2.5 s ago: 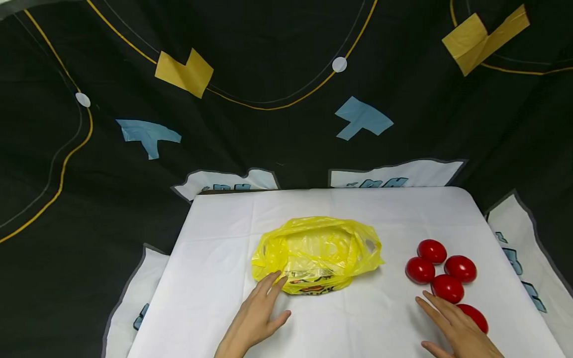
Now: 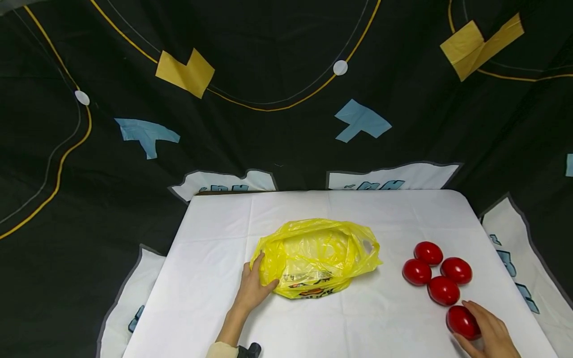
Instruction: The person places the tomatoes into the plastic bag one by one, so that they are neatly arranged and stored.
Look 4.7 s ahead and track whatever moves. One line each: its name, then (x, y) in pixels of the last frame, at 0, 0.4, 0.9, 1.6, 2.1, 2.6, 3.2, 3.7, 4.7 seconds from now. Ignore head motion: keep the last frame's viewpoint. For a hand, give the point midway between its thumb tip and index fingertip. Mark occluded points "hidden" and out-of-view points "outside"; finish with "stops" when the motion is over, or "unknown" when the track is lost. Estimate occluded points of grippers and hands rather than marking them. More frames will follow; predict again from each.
red tomato: (463, 321) (463, 321) (465, 322) (465, 323) (463, 326) (457, 326) (438, 319) (426, 313) (381, 294)
right hand: (448, 317) (449, 319) (450, 321) (451, 321) (450, 323) (444, 323) (426, 314) (413, 309) (370, 290)

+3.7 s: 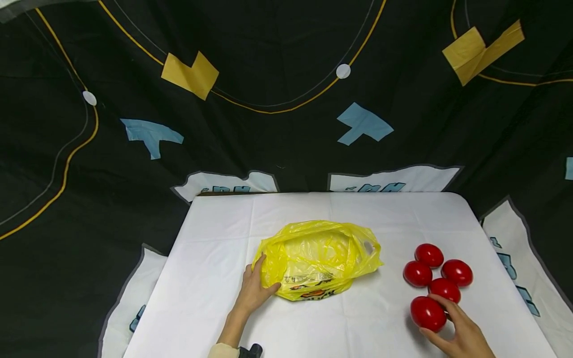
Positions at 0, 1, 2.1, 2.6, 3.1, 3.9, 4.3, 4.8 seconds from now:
red tomato: (428, 313) (384, 294) (366, 290) (355, 284) (348, 281) (331, 276) (323, 274) (316, 271)
right hand: (414, 310) (371, 291) (353, 287) (342, 282) (336, 279) (321, 275) (312, 272) (306, 269)

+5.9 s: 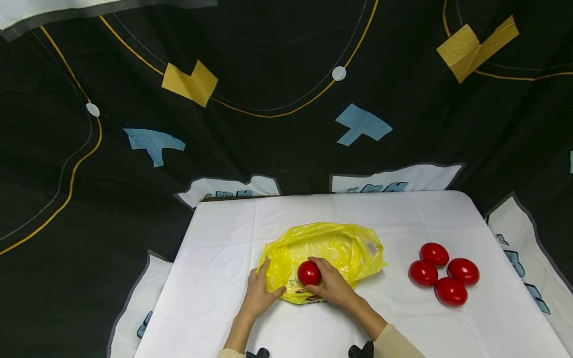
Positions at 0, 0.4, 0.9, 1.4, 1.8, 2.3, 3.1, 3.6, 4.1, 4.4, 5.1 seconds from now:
right hand: (300, 271) (299, 273) (298, 272) (303, 271) (312, 272) (333, 274) (378, 276) (410, 282) (433, 282) (439, 287) (443, 290)

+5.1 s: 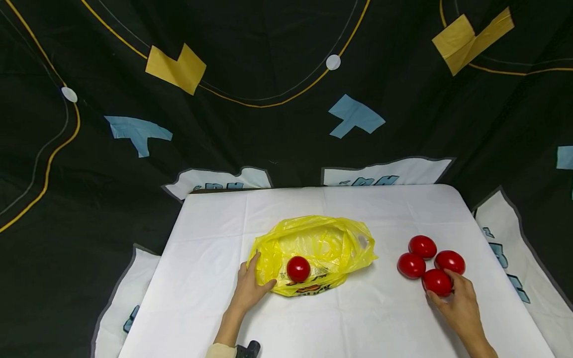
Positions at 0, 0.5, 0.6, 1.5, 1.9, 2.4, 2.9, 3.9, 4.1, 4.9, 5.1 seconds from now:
red tomato: (437, 282) (437, 284) (436, 284) (434, 286) (434, 287) (434, 284) (426, 279) (391, 275) (382, 273) (355, 272) (351, 272)
right hand: (430, 282) (429, 283) (428, 284) (427, 286) (427, 286) (426, 283) (416, 277) (382, 274) (373, 272) (345, 272) (342, 272)

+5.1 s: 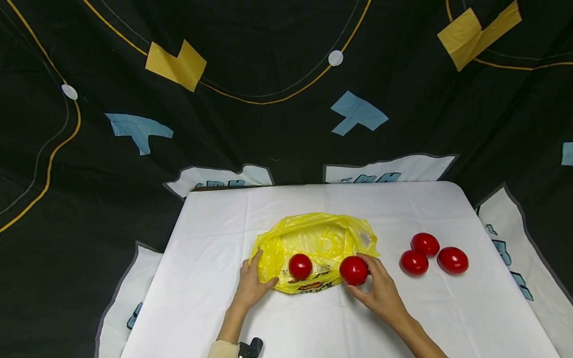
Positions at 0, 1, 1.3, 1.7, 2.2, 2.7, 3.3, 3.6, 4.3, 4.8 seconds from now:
red tomato: (354, 271) (344, 266) (341, 264) (337, 263) (332, 263) (328, 264) stops
right hand: (344, 270) (335, 266) (331, 264) (328, 263) (323, 262) stops

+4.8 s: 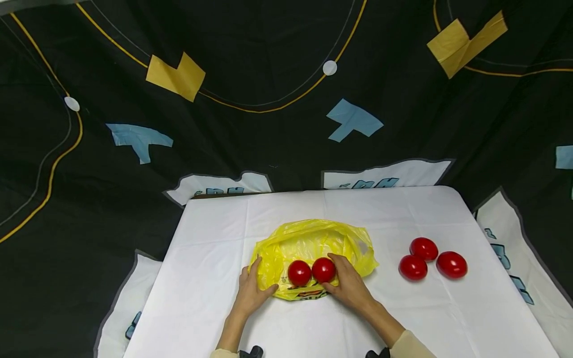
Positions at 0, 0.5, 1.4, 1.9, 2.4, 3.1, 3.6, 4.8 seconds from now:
red tomato: (413, 267) (413, 267) (413, 267) (413, 267) (413, 267) (413, 269) (409, 273) (379, 261)
right hand: (318, 268) (325, 266) (379, 265) (404, 266) (406, 267) (406, 268) (402, 271) (372, 260)

